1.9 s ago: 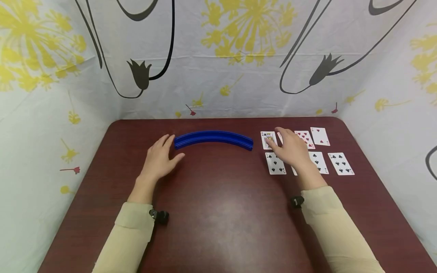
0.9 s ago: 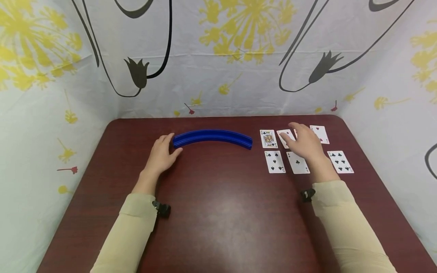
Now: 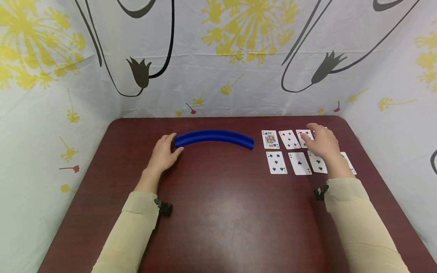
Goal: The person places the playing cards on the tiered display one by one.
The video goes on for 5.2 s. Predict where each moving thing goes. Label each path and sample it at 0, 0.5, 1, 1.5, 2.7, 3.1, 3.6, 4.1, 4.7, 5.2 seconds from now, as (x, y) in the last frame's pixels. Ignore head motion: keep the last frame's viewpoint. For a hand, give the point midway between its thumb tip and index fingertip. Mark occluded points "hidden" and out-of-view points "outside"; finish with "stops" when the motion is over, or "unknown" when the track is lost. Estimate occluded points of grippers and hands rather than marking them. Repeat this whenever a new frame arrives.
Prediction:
two of hearts playing card: (322, 135) (322, 135) (322, 135) (322, 135) (322, 135) (322, 135) (324, 136) (328, 135) (327, 125) (318, 123)
right hand: (309, 129) (319, 131) (325, 131) (327, 131) (327, 125) (326, 125) (329, 128) (337, 126) (337, 117) (328, 116)

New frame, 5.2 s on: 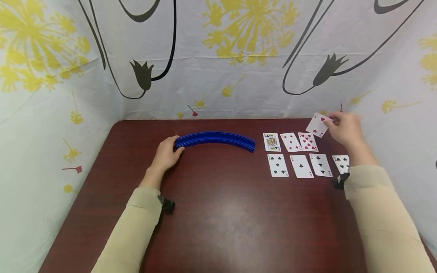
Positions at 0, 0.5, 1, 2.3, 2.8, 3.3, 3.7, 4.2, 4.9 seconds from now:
two of hearts playing card: (319, 125) (308, 126) (297, 125) (268, 122) (257, 123) (248, 124) (238, 124) (226, 124) (210, 125)
right hand: (330, 119) (320, 119) (307, 119) (277, 116) (266, 119) (256, 119) (245, 118) (233, 119) (215, 119)

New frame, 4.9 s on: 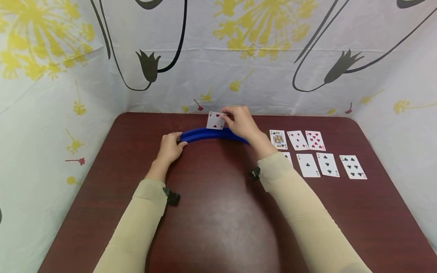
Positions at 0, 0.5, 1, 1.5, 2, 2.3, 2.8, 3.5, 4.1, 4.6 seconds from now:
two of hearts playing card: (216, 121) (208, 123) (200, 124) (193, 125) (190, 127) stops
right hand: (223, 115) (215, 117) (206, 117) (199, 118) (196, 119) (195, 119) (205, 117) (226, 115) (249, 119) (264, 123)

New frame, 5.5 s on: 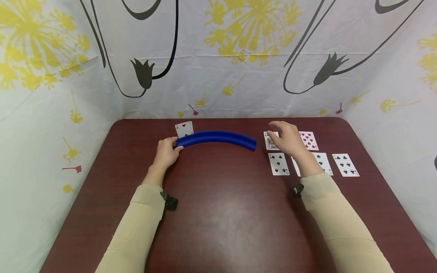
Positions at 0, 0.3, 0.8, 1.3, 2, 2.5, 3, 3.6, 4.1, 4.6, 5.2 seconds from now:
right hand: (272, 128) (280, 130) (289, 133) (301, 135) (318, 140) (330, 143) (343, 149) (344, 157) (343, 160) (347, 162) (352, 156)

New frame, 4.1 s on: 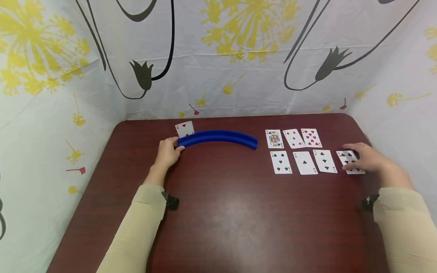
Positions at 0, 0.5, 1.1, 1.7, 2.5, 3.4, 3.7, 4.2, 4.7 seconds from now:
six of clubs playing card: (350, 162) (351, 161) (356, 160) (355, 146) (331, 133) (311, 128) (300, 127) (286, 125) (272, 125)
right hand: (348, 158) (351, 160) (357, 154) (358, 136) (337, 125) (317, 121) (308, 120) (293, 119) (279, 119)

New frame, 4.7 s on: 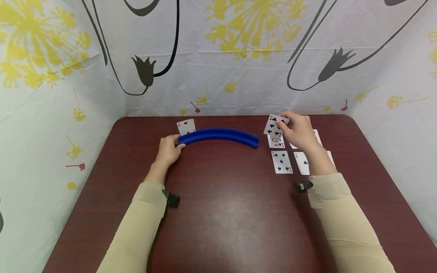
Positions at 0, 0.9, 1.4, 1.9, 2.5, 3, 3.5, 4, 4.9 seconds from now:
six of clubs playing card: (276, 126) (253, 128) (241, 130) (229, 131) (217, 133) (207, 134) (197, 135) (192, 135) (188, 135)
right hand: (281, 119) (257, 122) (244, 124) (231, 124) (219, 128) (209, 129) (201, 130) (195, 131) (192, 131)

